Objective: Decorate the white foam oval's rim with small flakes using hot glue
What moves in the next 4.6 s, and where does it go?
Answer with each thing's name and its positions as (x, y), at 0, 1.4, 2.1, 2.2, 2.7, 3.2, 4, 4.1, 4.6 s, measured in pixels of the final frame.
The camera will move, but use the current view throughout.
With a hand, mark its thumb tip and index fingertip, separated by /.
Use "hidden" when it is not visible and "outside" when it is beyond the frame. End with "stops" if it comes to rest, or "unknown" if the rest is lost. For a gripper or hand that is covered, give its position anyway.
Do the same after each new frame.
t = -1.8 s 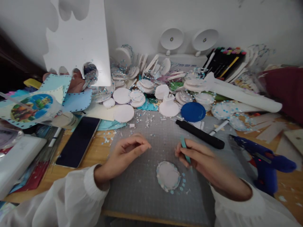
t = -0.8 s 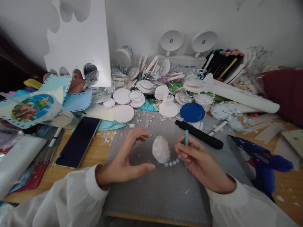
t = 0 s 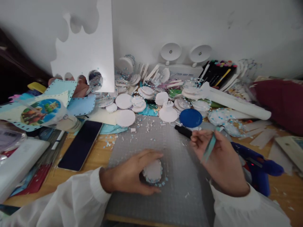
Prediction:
white foam oval with decorated rim: (153, 171) (155, 185) stops
teal tweezers: (209, 149) (128, 135) (165, 135) (176, 139) (193, 139) (196, 140) (176, 154) (176, 154) (180, 150)
left hand: (157, 195)/(165, 157) outside/(167, 188) outside/(167, 177) (150, 173)/(154, 160) (115, 141)/(116, 141) (118, 137)/(119, 139) (147, 147)/(149, 152) (147, 148)/(149, 153) (147, 151)/(149, 155)
right hand: (212, 129)/(203, 135) (122, 138)/(122, 137) (155, 135)/(158, 136) (169, 139)/(171, 138) (185, 136)/(185, 135) (187, 137)/(187, 136) (169, 152)/(172, 153) (170, 152)/(172, 154) (176, 149)/(177, 150)

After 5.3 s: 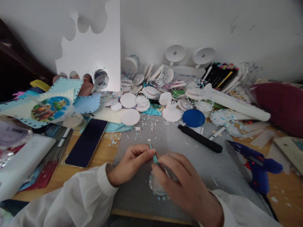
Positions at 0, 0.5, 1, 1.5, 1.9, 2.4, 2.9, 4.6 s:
teal tweezers: (155, 157) (141, 168) (140, 168) (141, 170) (141, 170) (141, 169) (141, 170) (158, 163)
blue hot glue gun: (256, 160) (256, 160) (277, 163) (194, 148) (194, 148) (193, 149) (194, 149) (251, 165)
small white flake: (149, 140) (157, 146) (158, 147) (158, 149) (159, 149) (158, 149) (158, 149) hidden
left hand: (154, 150)/(152, 164) (155, 152)/(146, 164) (156, 153)/(146, 164) (156, 154)/(146, 166) stops

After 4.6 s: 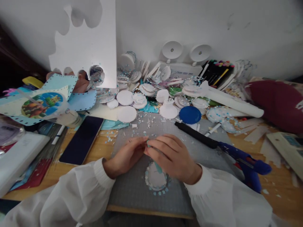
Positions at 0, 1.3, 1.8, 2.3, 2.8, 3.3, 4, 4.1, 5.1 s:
white foam oval with decorated rim: (157, 177) (156, 164) (156, 163) (157, 162) (157, 164) (154, 177) (152, 183) (153, 184) (156, 182)
teal tweezers: (154, 159) (188, 147) (188, 147) (187, 147) (187, 142) (179, 137) (180, 134) (181, 134) (184, 133)
right hand: (149, 152)/(147, 152) (186, 142)/(189, 148) (185, 143)/(189, 149) (184, 143)/(187, 148) (187, 135)/(189, 142) (182, 131)/(181, 136) (181, 131)/(179, 134) (180, 131)/(179, 134) (181, 131)/(182, 131)

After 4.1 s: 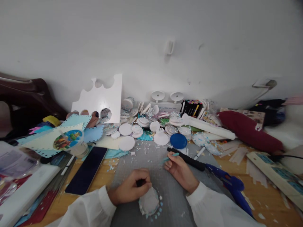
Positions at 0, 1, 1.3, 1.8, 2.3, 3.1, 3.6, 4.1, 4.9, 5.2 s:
white foam oval with decorated rim: (149, 201) (150, 196) (150, 196) (150, 196) (151, 190) (145, 164) (148, 179) (153, 189) (152, 185) (151, 186)
teal tweezers: (171, 157) (173, 156) (173, 157) (174, 157) (165, 154) (171, 141) (202, 158) (230, 174) (167, 142) (165, 142)
left hand: (152, 184)/(145, 189) (146, 165)/(148, 179) (147, 166)/(150, 180) (142, 165)/(136, 185) (153, 189)/(138, 196) (146, 169)/(139, 157) (155, 189)/(152, 170) (158, 215)/(160, 179) (144, 180)/(148, 171) (145, 184)/(149, 173)
right hand: (169, 154)/(170, 157) (171, 154)/(172, 155) (172, 155)/(172, 155) (172, 156)/(172, 155) (161, 155)/(161, 154) (169, 141)/(169, 140) unknown

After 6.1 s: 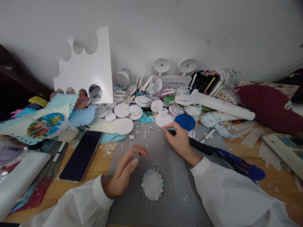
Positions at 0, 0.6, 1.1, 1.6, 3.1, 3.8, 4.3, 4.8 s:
teal tweezers: (169, 129) (174, 149) (168, 158) (168, 157) (178, 158) (177, 161) (177, 160) (178, 151)
small light blue flake: hidden (157, 152) (152, 164) (151, 163) (152, 159) (153, 162) (154, 162) (164, 154)
left hand: (135, 159)/(145, 156) (144, 159)/(148, 156) (153, 170)/(156, 160) (150, 166)/(151, 163) (149, 163)/(151, 162) (151, 163)/(152, 164) (152, 164)/(153, 165) (142, 186)/(129, 200)
right hand: (165, 129)/(165, 130) (172, 149)/(175, 148) (167, 156)/(170, 155) (168, 156)/(169, 155) (174, 160)/(178, 157) (171, 162)/(174, 161) (171, 159)/(175, 159) (179, 149)/(181, 150)

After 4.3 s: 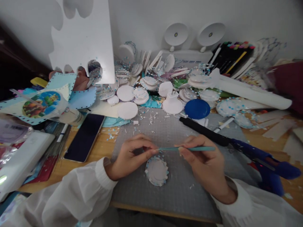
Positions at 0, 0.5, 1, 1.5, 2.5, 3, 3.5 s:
white foam oval with decorated rim: (157, 171) (158, 174) (155, 182) (161, 175) (160, 178) stops
teal tweezers: (187, 149) (189, 140) (193, 141) (189, 139) (149, 197) (133, 168) (141, 163)
small light blue flake: (160, 149) (171, 142) (173, 142) (169, 141) (148, 151) (144, 137) (156, 140)
left hand: (157, 151)/(158, 152) (145, 173)/(131, 185) (152, 177)/(143, 188) (157, 164)/(154, 171) (153, 171)/(153, 191) (143, 145)/(139, 161) (154, 147)/(145, 160)
right hand: (180, 148)/(185, 148) (191, 137)/(193, 138) (197, 140)/(196, 139) (191, 138)/(192, 136) unknown

